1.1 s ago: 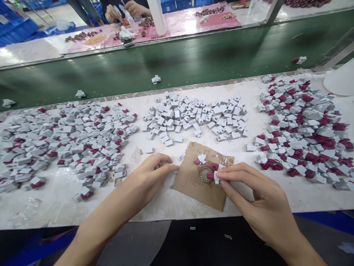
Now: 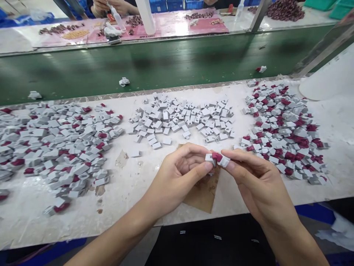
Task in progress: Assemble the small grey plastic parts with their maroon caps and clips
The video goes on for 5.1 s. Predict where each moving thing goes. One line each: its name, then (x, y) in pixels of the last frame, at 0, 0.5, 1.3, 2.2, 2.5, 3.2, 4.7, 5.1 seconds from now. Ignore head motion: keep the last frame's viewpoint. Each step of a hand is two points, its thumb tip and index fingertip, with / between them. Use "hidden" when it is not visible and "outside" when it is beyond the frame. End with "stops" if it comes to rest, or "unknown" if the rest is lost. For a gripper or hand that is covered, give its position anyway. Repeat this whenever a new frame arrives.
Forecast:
grey part with maroon cap: (221, 159) (224, 153) (192, 78) (90, 68) stops
small grey plastic block: (209, 157) (215, 149) hidden hidden hidden hidden hidden hidden
grey part with maroon cap: (261, 69) (261, 69) (237, 70) (249, 115) (244, 160) (194, 182) (226, 170) hidden
small grey plastic block: hidden hidden hidden hidden hidden (150, 157) (201, 152) (210, 154)
left hand: (217, 161)/(214, 157) (219, 153)/(226, 154) (191, 80)/(188, 78) (215, 120)/(218, 114) (211, 112)/(210, 113) (151, 160)/(155, 155) (207, 157)/(206, 150) (217, 159)/(218, 153)
right hand: (226, 162)/(225, 154) (228, 154)/(226, 150) (229, 68)/(234, 62) (237, 128)/(236, 128) (232, 168)/(228, 167) (208, 184)/(203, 188) (233, 160)/(229, 154) (231, 158)/(229, 152)

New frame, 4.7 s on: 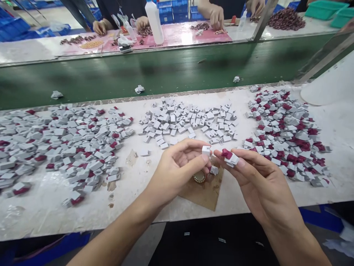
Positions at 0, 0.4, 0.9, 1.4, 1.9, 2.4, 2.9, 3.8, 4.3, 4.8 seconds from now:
grey part with maroon cap: (230, 157) (231, 152) (220, 144) (196, 77) (115, 88) stops
small grey plastic block: (206, 151) (215, 152) (211, 146) hidden hidden hidden hidden hidden hidden hidden
grey part with maroon cap: (236, 79) (236, 79) (236, 79) (213, 81) (236, 94) (237, 171) (239, 171) (202, 174) (212, 170) (226, 159)
small grey plastic block: hidden hidden hidden hidden hidden (185, 115) (159, 165) (167, 177) (172, 173) (211, 157)
left hand: (212, 155)/(211, 149) (221, 157)/(222, 152) (220, 153)/(222, 149) (195, 85)/(195, 84) (188, 108)/(194, 102) (187, 115)/(185, 113) (162, 169)/(165, 161) (169, 181)/(170, 174) (177, 176)/(177, 169) (221, 165)/(219, 156)
right hand: (236, 157)/(232, 152) (235, 156)/(232, 150) (222, 151)/(220, 149) (210, 84)/(203, 79) (235, 98)/(233, 95) (242, 183)/(237, 177) (248, 179)/(244, 175) (213, 181)/(207, 181) (218, 173)/(218, 171) (233, 160)/(231, 159)

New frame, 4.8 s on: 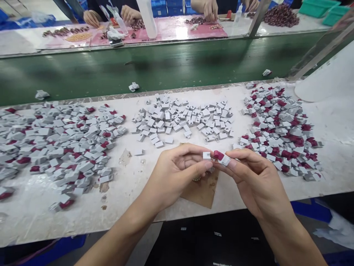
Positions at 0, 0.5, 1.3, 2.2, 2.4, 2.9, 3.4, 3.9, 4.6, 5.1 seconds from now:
grey part with maroon cap: (222, 157) (227, 144) hidden (180, 75) stops
small grey plastic block: (207, 155) (215, 145) hidden hidden hidden hidden hidden hidden hidden hidden
grey part with maroon cap: (267, 72) (267, 72) (243, 71) (270, 154) (266, 160) (252, 167) (232, 180) (201, 177) (215, 158) (221, 155)
small grey plastic block: hidden hidden hidden hidden (212, 100) (178, 142) (160, 159) (176, 161) (201, 154) (212, 152)
left hand: (217, 163)/(214, 154) (228, 153)/(225, 150) unknown
right hand: (229, 158)/(227, 156) (227, 152)/(229, 149) (241, 75)/(240, 72) (256, 161)/(254, 157) (253, 167)/(252, 161) (245, 172)/(242, 167) (239, 189)/(235, 185) (211, 181)/(201, 182) (224, 160)/(227, 154) (226, 158)/(227, 151)

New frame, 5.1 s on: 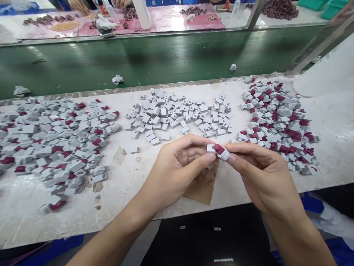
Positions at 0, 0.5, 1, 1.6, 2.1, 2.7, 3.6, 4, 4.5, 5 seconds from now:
grey part with maroon cap: (221, 151) (213, 131) (189, 73) (118, 64) stops
small grey plastic block: (211, 149) (206, 130) hidden hidden hidden hidden hidden hidden hidden hidden
grey part with maroon cap: (233, 67) (233, 67) (213, 71) (236, 75) (248, 157) (253, 156) (198, 169) (218, 148) (236, 142) (228, 116)
small grey plastic block: hidden hidden hidden hidden hidden (228, 119) (151, 162) (190, 148) (215, 143) (214, 122)
left hand: (221, 154)/(218, 149) (215, 133)/(214, 132) (189, 78)/(187, 74) (226, 91)/(228, 94) (211, 129)/(211, 126) (231, 122)/(228, 123) (151, 163)/(157, 161) (197, 152)/(193, 149) (227, 147)/(222, 145) (222, 125)/(222, 123)
right hand: (225, 154)/(226, 147) (215, 129)/(211, 127) (204, 65)/(206, 61) (234, 87)/(231, 82) (241, 169)/(235, 163) (243, 165)/(237, 162) (208, 179)/(198, 178) (221, 157)/(220, 152) (232, 150)/(232, 144) (222, 125)/(218, 119)

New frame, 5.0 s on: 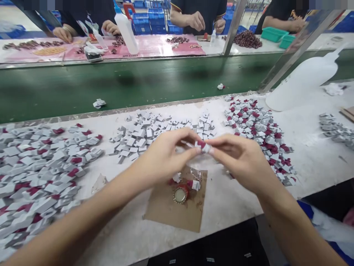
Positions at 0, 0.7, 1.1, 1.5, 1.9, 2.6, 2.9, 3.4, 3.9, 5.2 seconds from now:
grey part with maroon cap: (205, 147) (135, 124) (65, 102) stops
grey part with maroon cap: (221, 86) (211, 83) (242, 129) (259, 171) (246, 199) (204, 214) (175, 212) (173, 212) (197, 186) (173, 94)
small grey plastic block: hidden hidden hidden hidden (220, 141) (139, 188) (143, 197) (148, 193) (192, 176) hidden
grey part with maroon cap: hidden hidden hidden hidden hidden (244, 98) (244, 98) (244, 98) (244, 98) (214, 89)
left hand: (205, 148)/(205, 146) (186, 98)/(186, 95) (222, 143)/(212, 143) (221, 145)/(211, 146) (223, 143)/(219, 144) (136, 196)/(139, 195) (140, 201)/(142, 195) (152, 195)/(151, 192) (199, 181)/(195, 173) (175, 85)/(167, 103)
right hand: (205, 149)/(201, 143) (211, 87)/(208, 83) (238, 134)/(242, 129) (247, 176)/(247, 168) (240, 201)/(237, 194) (219, 210)/(212, 210) (198, 206)/(188, 205) (196, 205)/(187, 204) (210, 179)/(208, 172) (209, 86)/(214, 81)

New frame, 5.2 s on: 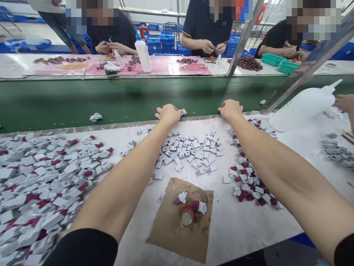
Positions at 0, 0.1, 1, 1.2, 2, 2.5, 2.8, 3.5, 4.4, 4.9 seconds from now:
grey part with maroon cap: (183, 112) (182, 112) (95, 125) stops
grey part with maroon cap: (221, 109) (223, 105) (243, 216) (241, 217) (201, 233) (191, 239) (189, 239) (201, 232) (216, 220) (203, 140)
small grey plastic block: hidden hidden (185, 168) (145, 203) (154, 218) (156, 209) (154, 214) (179, 206) (204, 197) (197, 134)
left hand: (185, 104)/(177, 119) (186, 107)/(178, 118) (181, 172)/(181, 175) (154, 203)/(155, 201) (149, 220)/(155, 214) (152, 218)/(159, 207) (154, 218)/(157, 212) (187, 211)/(186, 204) (217, 206)/(214, 200) (200, 137)/(199, 135)
right hand: (215, 104)/(220, 100) (214, 103)/(218, 100) (245, 224)/(236, 219) (247, 228)/(237, 223) (208, 221)/(206, 215) (205, 227)/(197, 228) (205, 228)/(196, 233) (211, 214)/(210, 209) (215, 201)/(214, 202) (209, 138)/(208, 127)

